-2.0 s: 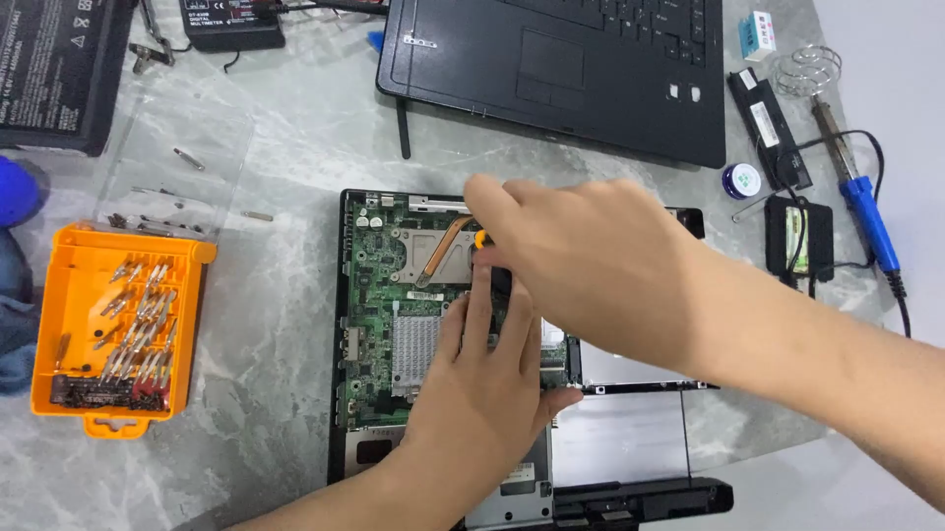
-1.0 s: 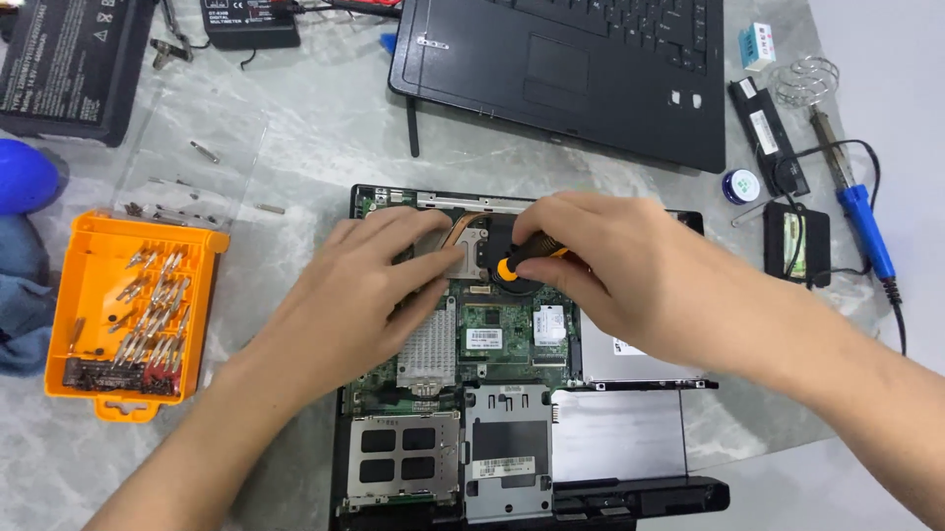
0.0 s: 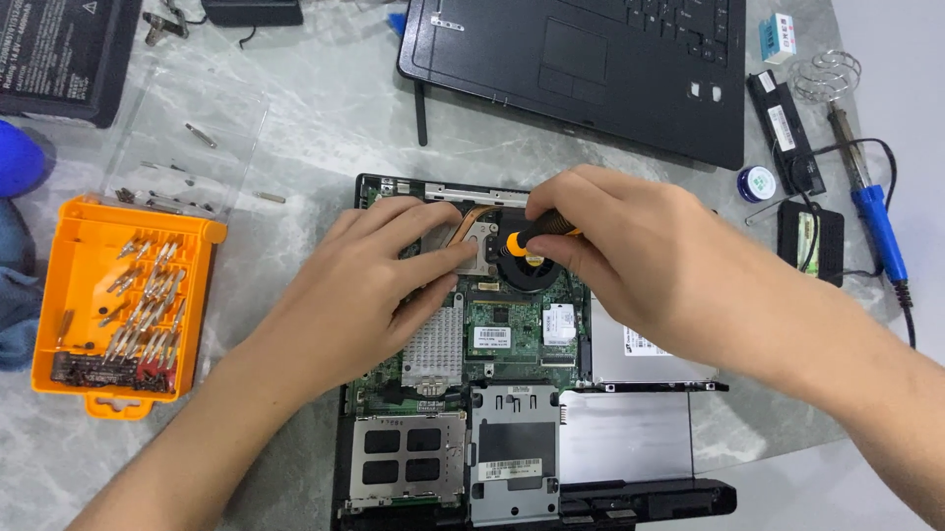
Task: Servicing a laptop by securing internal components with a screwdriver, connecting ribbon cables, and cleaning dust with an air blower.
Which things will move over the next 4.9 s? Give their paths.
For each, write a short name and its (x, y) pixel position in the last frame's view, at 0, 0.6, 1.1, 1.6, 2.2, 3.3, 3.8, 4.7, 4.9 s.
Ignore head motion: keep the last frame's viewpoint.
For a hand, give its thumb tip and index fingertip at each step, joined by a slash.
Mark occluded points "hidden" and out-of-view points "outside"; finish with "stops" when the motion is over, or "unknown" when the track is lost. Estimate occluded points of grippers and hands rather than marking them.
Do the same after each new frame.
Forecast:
orange and black screwdriver: (537, 232) (512, 246) (503, 256) (528, 228) (523, 222) (520, 230) (517, 242) (505, 236) (520, 231)
left hand: (450, 278)/(473, 254) (450, 278)/(472, 254) (448, 279)/(468, 254) (549, 248)/(527, 248) (513, 251)/(521, 266) (507, 251)/(537, 257) (518, 259)/(527, 272) (529, 270)/(533, 263) (492, 250)/(496, 275)
right hand: (541, 249)/(538, 234) (518, 261)/(570, 264) (484, 296)/(567, 264) (500, 254)/(586, 237) (529, 233)/(572, 224) (630, 230)/(528, 222) (615, 231)/(540, 228) (568, 234)/(570, 252) (508, 256)/(523, 202)

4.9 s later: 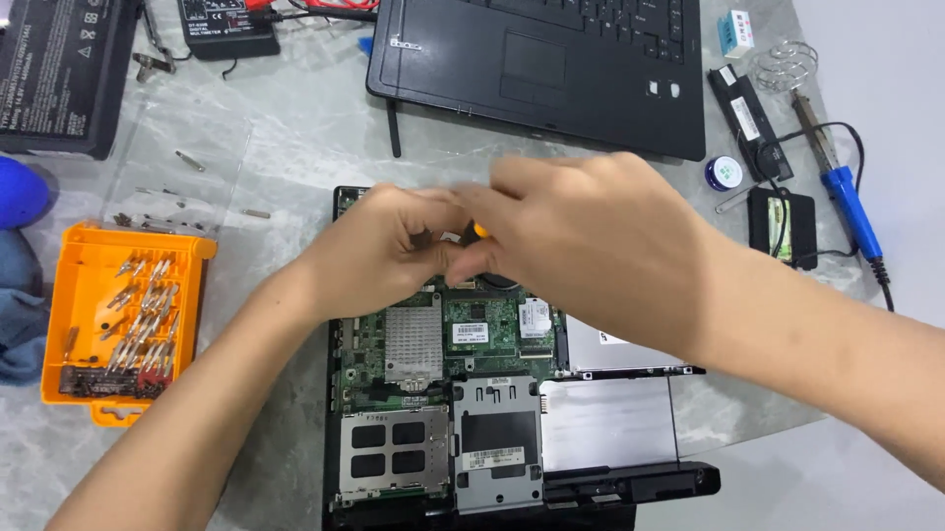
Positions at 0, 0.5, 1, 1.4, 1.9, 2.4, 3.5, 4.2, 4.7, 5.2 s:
orange and black screwdriver: (478, 230) (468, 247) (468, 245) (480, 242) (478, 248) (488, 247) (486, 241) (465, 248) (474, 245) (472, 250)
left hand: (459, 251)/(463, 273) (430, 181)/(445, 172) (419, 175)/(433, 168) stops
right hand: (470, 254)/(478, 203) (451, 279)/(511, 240) (479, 248)/(445, 203) (561, 223)/(512, 237) (467, 275)/(494, 242) (465, 281)/(509, 233) (498, 253)/(533, 253) (447, 264)/(519, 242) (459, 265)/(546, 244) (453, 280)/(513, 243)

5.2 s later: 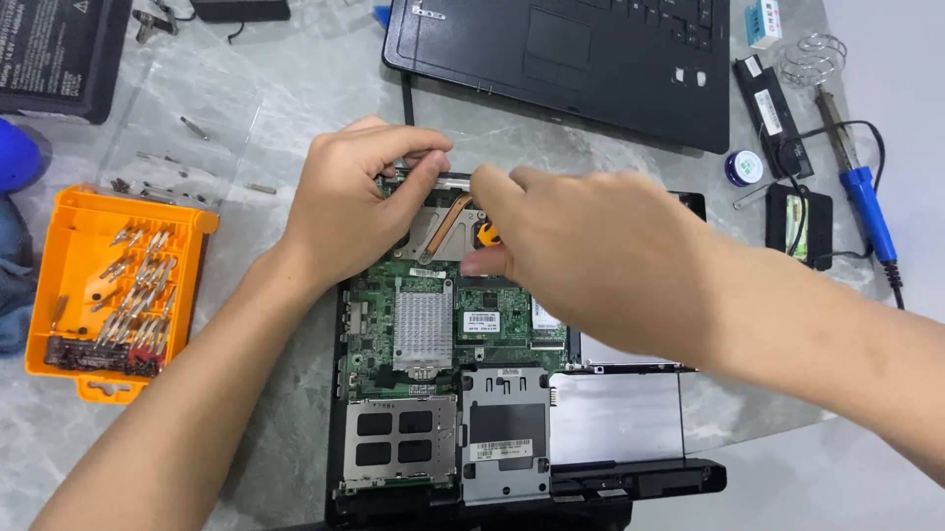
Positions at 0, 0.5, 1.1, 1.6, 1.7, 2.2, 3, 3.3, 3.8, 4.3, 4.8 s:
orange and black screwdriver: (489, 233) (644, 138) (593, 232) (580, 236) (580, 237) (578, 237) (581, 237) (579, 237) (573, 221) (562, 203) (580, 197)
left hand: (441, 156)/(453, 150) (442, 156)/(455, 147) (440, 154)/(458, 149) (441, 155)/(454, 148) (442, 153)/(455, 147) (441, 155)/(457, 148) (442, 157)/(455, 147) (441, 155)/(457, 147) (480, 217)/(481, 183) (479, 264)/(486, 243) (481, 264)/(485, 237)
right hand: (467, 264)/(532, 227) (649, 167)/(652, 140) (578, 242)/(570, 219) (578, 245)/(559, 231) (580, 246)/(561, 232) (574, 246)/(559, 234) (592, 248)/(560, 234) (585, 247)/(558, 235) (547, 237)/(559, 212) (550, 227)/(549, 193) (564, 217)/(564, 187)

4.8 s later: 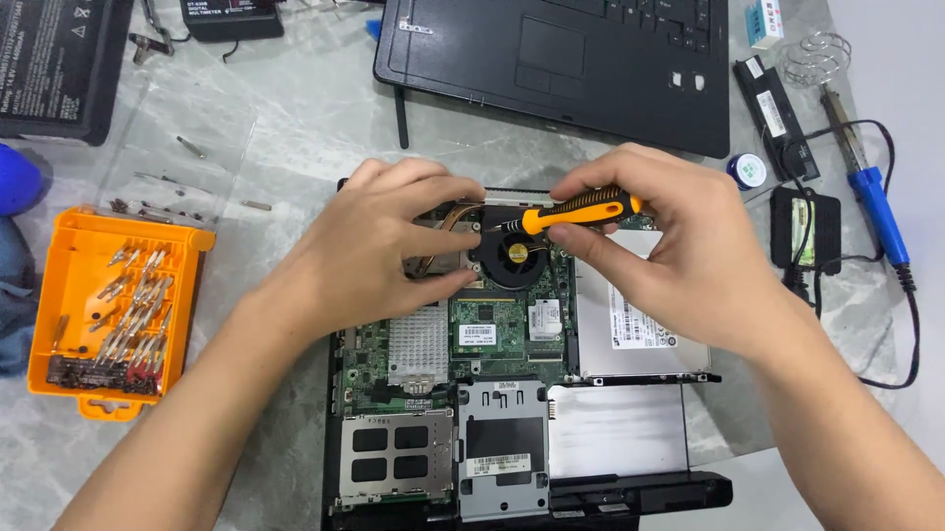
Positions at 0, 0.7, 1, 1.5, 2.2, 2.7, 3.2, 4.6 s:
orange and black screwdriver: (569, 212) (530, 226) (512, 229) (486, 243) (466, 254) (724, 185) (746, 246) (698, 223)
left hand: (474, 278)/(477, 252) (469, 273)/(471, 252) (468, 273)/(472, 253) (470, 275)/(470, 256) (466, 273)/(476, 254) (478, 270)/(482, 246) (567, 251)/(581, 234) (506, 274)/(531, 255)
right hand: (553, 232)/(552, 202) (537, 239)/(529, 209) (529, 235)/(515, 217) (472, 262)/(548, 237) (541, 256)/(512, 252) (734, 178)/(717, 172) (731, 245)/(733, 245) (560, 242)/(572, 268)

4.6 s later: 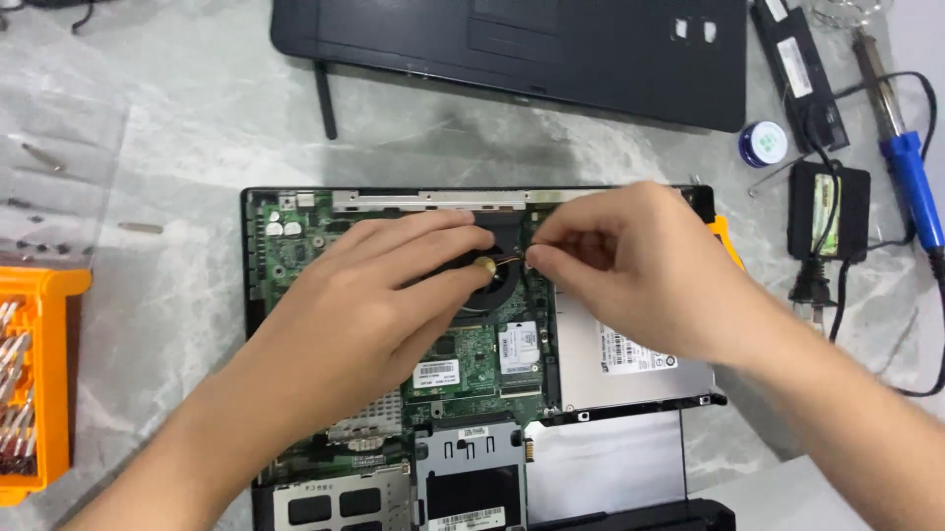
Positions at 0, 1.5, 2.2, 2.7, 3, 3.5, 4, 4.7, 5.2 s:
left hand: (461, 303)/(491, 277) (456, 304)/(483, 277) (452, 305)/(482, 277) (453, 307)/(484, 279) (454, 302)/(482, 277) (455, 307)/(485, 278) (431, 274)/(450, 265) (277, 151)/(310, 143) (266, 156)/(297, 149)
right hand: (530, 254)/(546, 287) (539, 269)/(529, 274) (539, 270)/(553, 284) (532, 267)/(550, 283) (533, 268)/(546, 282) (530, 272)/(537, 283) (553, 270)/(544, 250) (536, 247)/(537, 254) (556, 257)/(565, 241)

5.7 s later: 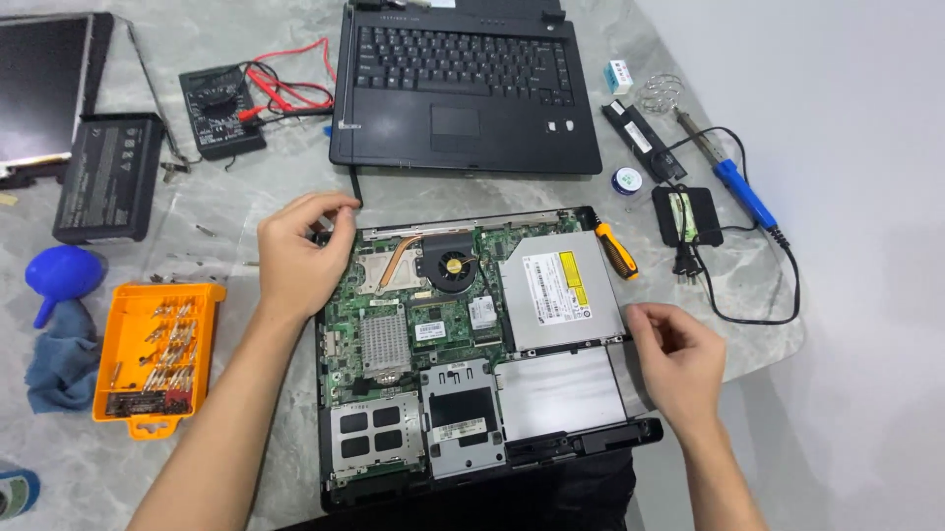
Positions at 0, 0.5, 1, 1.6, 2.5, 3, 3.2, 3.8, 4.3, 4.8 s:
right hand: (632, 312)/(629, 314) (632, 310)/(624, 316) (633, 310)/(625, 322) (634, 306)/(628, 326) (644, 248)/(638, 249) (619, 260)/(620, 253) (628, 258)/(625, 254) (635, 258)/(632, 252) (627, 262)/(623, 250) (627, 262)/(624, 250)

